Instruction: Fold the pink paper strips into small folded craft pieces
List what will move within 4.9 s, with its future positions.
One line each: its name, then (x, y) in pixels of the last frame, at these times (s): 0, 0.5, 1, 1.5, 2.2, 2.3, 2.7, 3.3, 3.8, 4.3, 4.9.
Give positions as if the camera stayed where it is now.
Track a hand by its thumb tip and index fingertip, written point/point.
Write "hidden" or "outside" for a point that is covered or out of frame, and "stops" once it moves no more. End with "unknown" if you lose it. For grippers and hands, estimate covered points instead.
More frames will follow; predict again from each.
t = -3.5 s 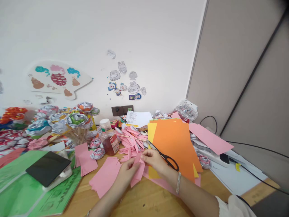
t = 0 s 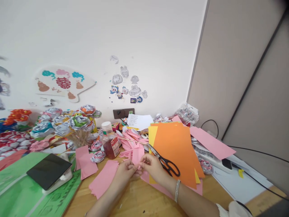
left hand: (142, 163)/(134, 168) (141, 161)/(135, 168) (144, 165)/(139, 172) (144, 166)/(139, 172) (145, 165)/(139, 174) (144, 165)/(138, 173) (145, 165)/(139, 173) (143, 165)/(139, 172) (141, 163)/(139, 172) (143, 165)/(145, 172) (145, 166)/(142, 171)
right hand: (140, 164)/(141, 164) (141, 163)/(141, 162) (142, 164)/(140, 161) (141, 165)/(140, 165) (142, 164)/(140, 163) (142, 164)/(140, 162) (142, 163)/(140, 161) (143, 163)/(139, 157) (142, 159)/(143, 152) (140, 162)/(144, 165) (141, 160)/(142, 161)

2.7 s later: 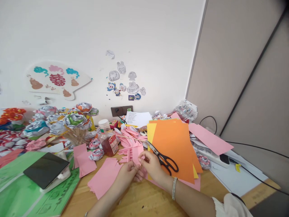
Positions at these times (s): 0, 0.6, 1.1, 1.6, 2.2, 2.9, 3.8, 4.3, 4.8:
left hand: (143, 162)/(137, 170) (141, 163)/(137, 169) (140, 160)/(137, 169) (141, 163)/(144, 169) (143, 163)/(140, 168) (141, 161)/(138, 170) (137, 160)/(134, 170) (135, 157)/(135, 154) (134, 157)/(136, 155)
right hand: (141, 160)/(138, 159) (141, 160)/(138, 155) (141, 157)/(141, 149) (138, 159)/(142, 162) (139, 157)/(141, 158) (138, 158)/(139, 161) (144, 152)/(143, 147) (144, 154)/(142, 152) (145, 154)/(143, 154)

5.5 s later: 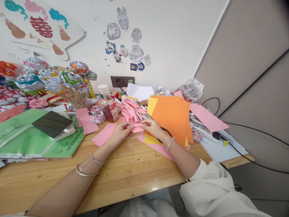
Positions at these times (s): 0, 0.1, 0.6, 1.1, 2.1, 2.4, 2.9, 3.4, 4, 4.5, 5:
pink paper strip: (138, 128) (138, 128) (138, 130) (139, 131) (138, 135) (131, 122) (137, 124) stops
left hand: (135, 126)/(136, 127) (136, 126)/(136, 127) (138, 127)/(137, 129) (138, 128)/(137, 131) (139, 130)/(138, 134) (136, 124)/(134, 125) (135, 123)/(135, 123) (136, 124)/(135, 121) (138, 127)/(135, 130) stops

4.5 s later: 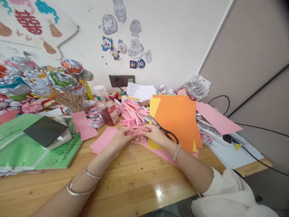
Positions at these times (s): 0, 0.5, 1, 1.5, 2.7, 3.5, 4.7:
left hand: (140, 134)/(139, 134) (141, 133)/(137, 136) (141, 133)/(135, 137) (139, 134)/(138, 130) (137, 129)/(136, 129) (139, 131)/(138, 132) (140, 132)/(140, 135)

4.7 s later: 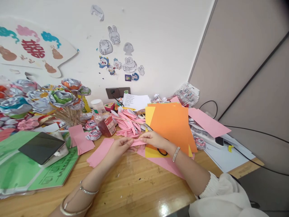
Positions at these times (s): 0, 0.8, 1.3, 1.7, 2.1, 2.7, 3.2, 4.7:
left hand: (136, 141)/(136, 144) (135, 140)/(137, 142) (135, 141)/(134, 140) (135, 141)/(135, 142) (137, 142)/(137, 142) (134, 139)/(132, 142) (133, 137)/(131, 144) (129, 138)/(131, 155)
right hand: (140, 139)/(138, 142) (141, 138)/(136, 136) (139, 141)/(135, 140) (136, 142)/(137, 143) (136, 142)/(137, 143) (139, 139)/(141, 143) (139, 138)/(144, 142) (136, 142)/(142, 147)

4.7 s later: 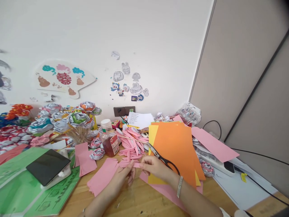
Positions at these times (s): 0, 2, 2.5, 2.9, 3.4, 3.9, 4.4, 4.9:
pink paper strip: (103, 175) hidden (116, 170) (114, 163) (129, 170) (136, 170) stops
pile of folded pink paper pieces: (133, 143) (128, 145) (127, 141) (126, 141) (132, 140) stops
right hand: (140, 165)/(146, 171) (136, 140)/(134, 142) (132, 144)/(131, 144) (131, 143)/(126, 139) (136, 161)/(136, 162) (137, 161)/(138, 161) (140, 158)/(140, 161) (140, 157)/(141, 163)

